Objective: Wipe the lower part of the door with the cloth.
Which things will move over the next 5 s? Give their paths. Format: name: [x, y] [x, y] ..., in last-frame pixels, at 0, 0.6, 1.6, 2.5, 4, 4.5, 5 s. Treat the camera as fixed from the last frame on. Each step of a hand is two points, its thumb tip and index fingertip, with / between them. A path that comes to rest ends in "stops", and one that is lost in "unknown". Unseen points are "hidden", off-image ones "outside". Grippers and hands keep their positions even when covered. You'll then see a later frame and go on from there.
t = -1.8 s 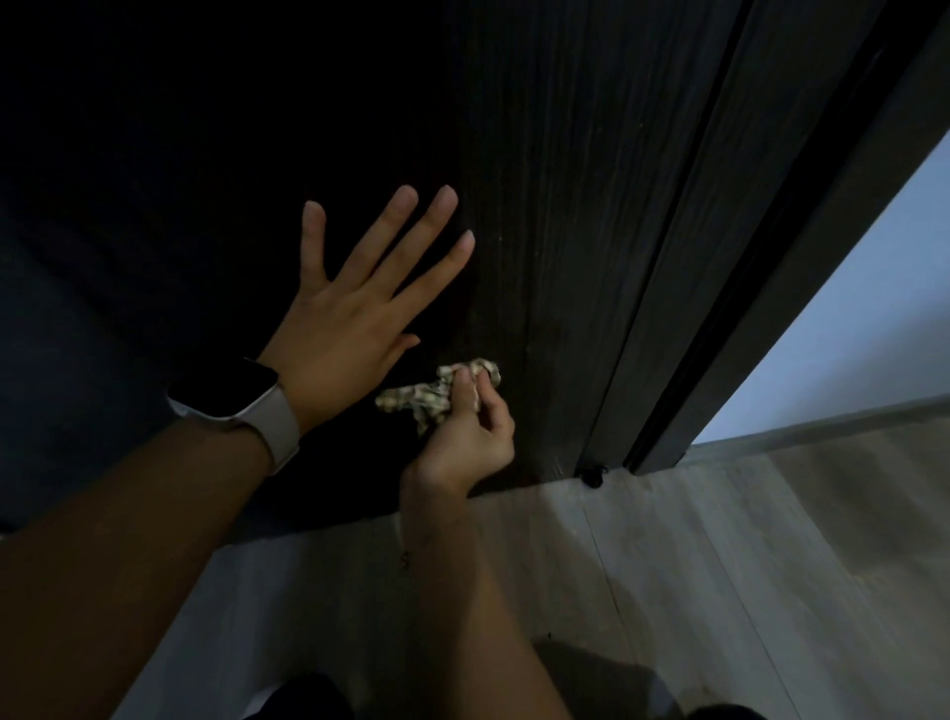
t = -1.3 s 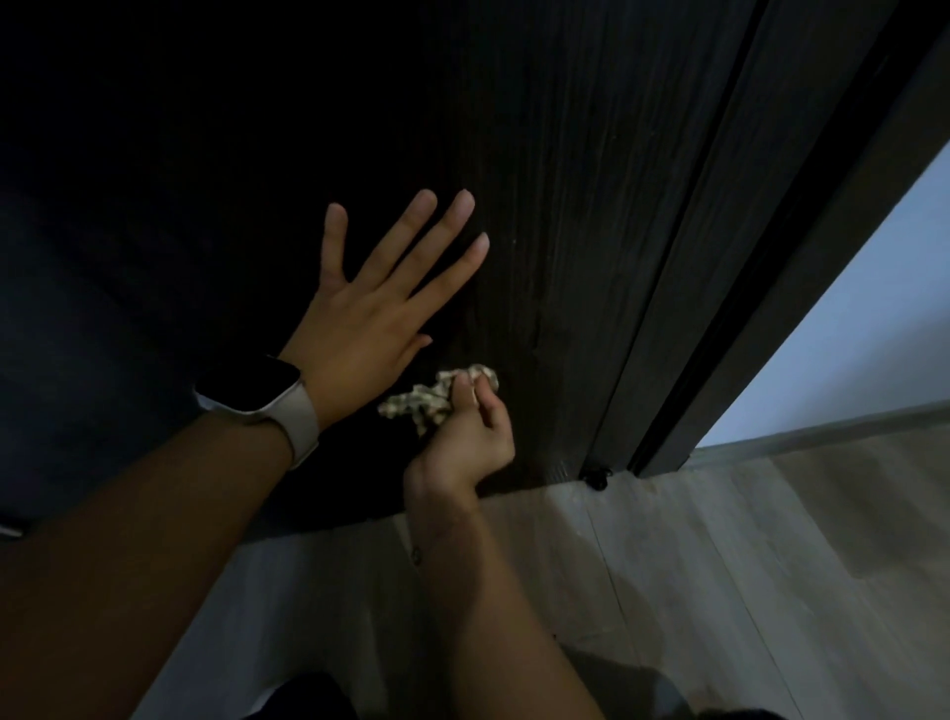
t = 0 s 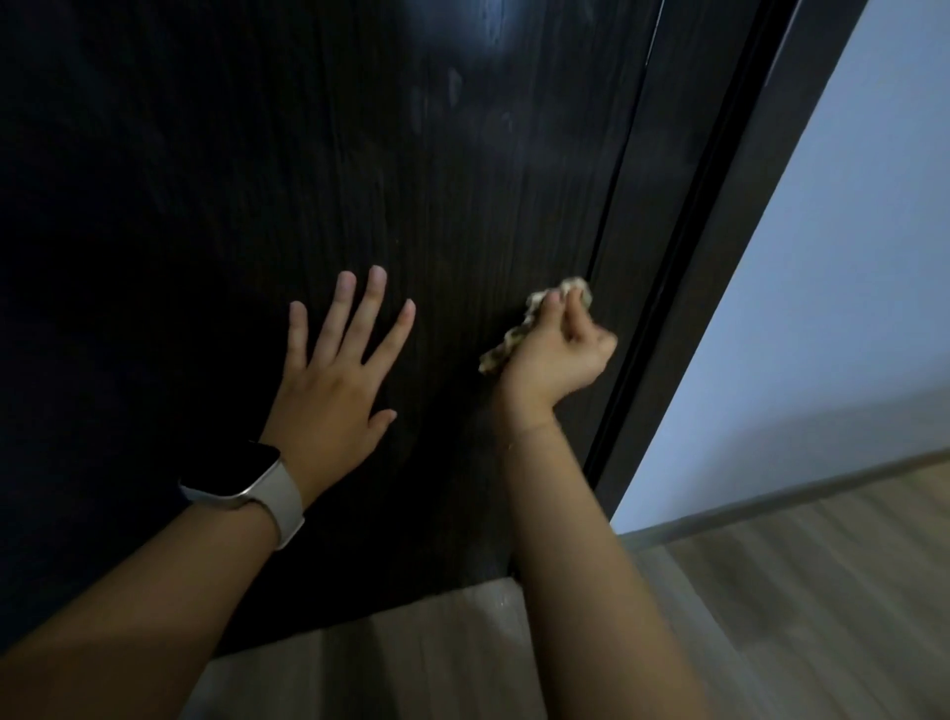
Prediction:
checkered cloth: [531, 315] [534, 309] [412, 389] [524, 391] [490, 501] [374, 521] [447, 485]
left hand: [381, 416]/[398, 301] [345, 417]/[389, 303] [314, 404]/[339, 304] [317, 419]/[307, 308] [314, 418]/[305, 309] [308, 422]/[308, 317] [250, 535]/[271, 438]
right hand: [554, 299]/[565, 296] [536, 310]/[552, 290] [419, 406]/[407, 379] [535, 379]/[548, 364] [502, 484]/[512, 472] [378, 534]/[369, 518] [446, 482]/[473, 466]

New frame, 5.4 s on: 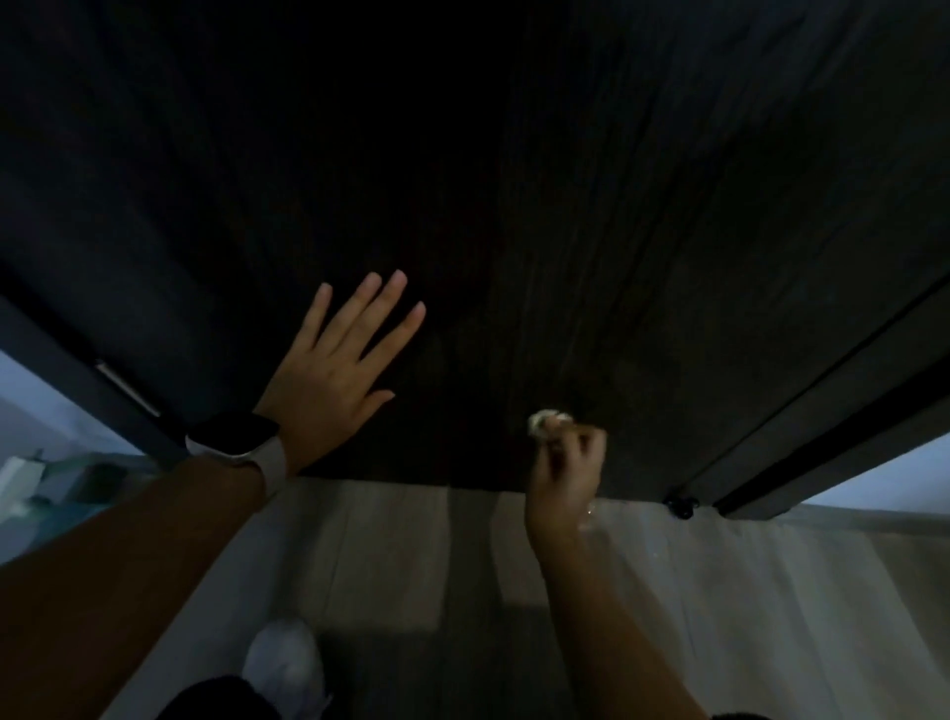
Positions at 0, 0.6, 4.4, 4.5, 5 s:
checkered cloth: [546, 425] [555, 390] [598, 418] [593, 389] [309, 437]
left hand: [384, 387]/[415, 291] [386, 367]/[394, 265] [423, 414]/[480, 336] [420, 411]/[467, 337] outside/[21, 550]
right hand: [544, 441]/[543, 428] [560, 399]/[568, 381] [616, 411]/[628, 402] [621, 380]/[635, 366] [276, 394]/[328, 332]

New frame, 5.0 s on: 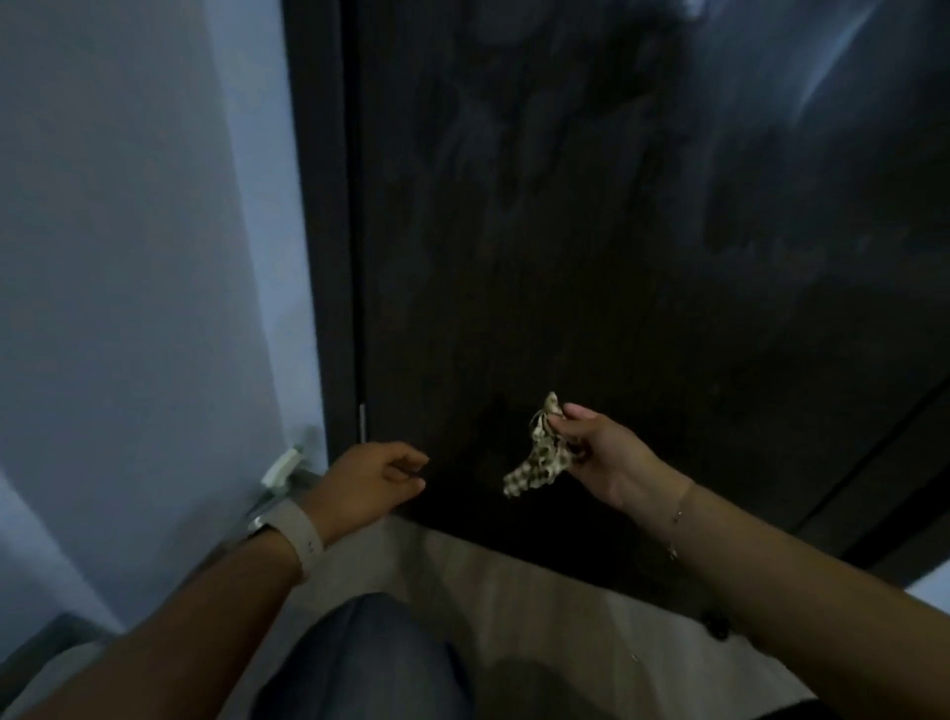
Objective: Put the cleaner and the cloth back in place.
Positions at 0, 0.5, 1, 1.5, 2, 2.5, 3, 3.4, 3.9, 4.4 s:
checkered cloth: [543, 450] [392, 458] [358, 502] [369, 461] [328, 459] [225, 389] outside hidden hidden hidden
teal spray bottle: [288, 484] [288, 484] [292, 505] [285, 492] [183, 585] [124, 406] hidden hidden hidden hidden
left hand: [421, 489]/[429, 465] [286, 507]/[272, 490] [304, 468]/[291, 467] [281, 449]/[268, 453] [158, 451]/[152, 475] [119, 368]/[110, 351] unknown
right hand: [546, 425]/[555, 408] [386, 437]/[391, 425] [355, 490]/[361, 476] [362, 451]/[365, 433] [319, 438]/[326, 407] [218, 389]/[218, 363] outside unknown

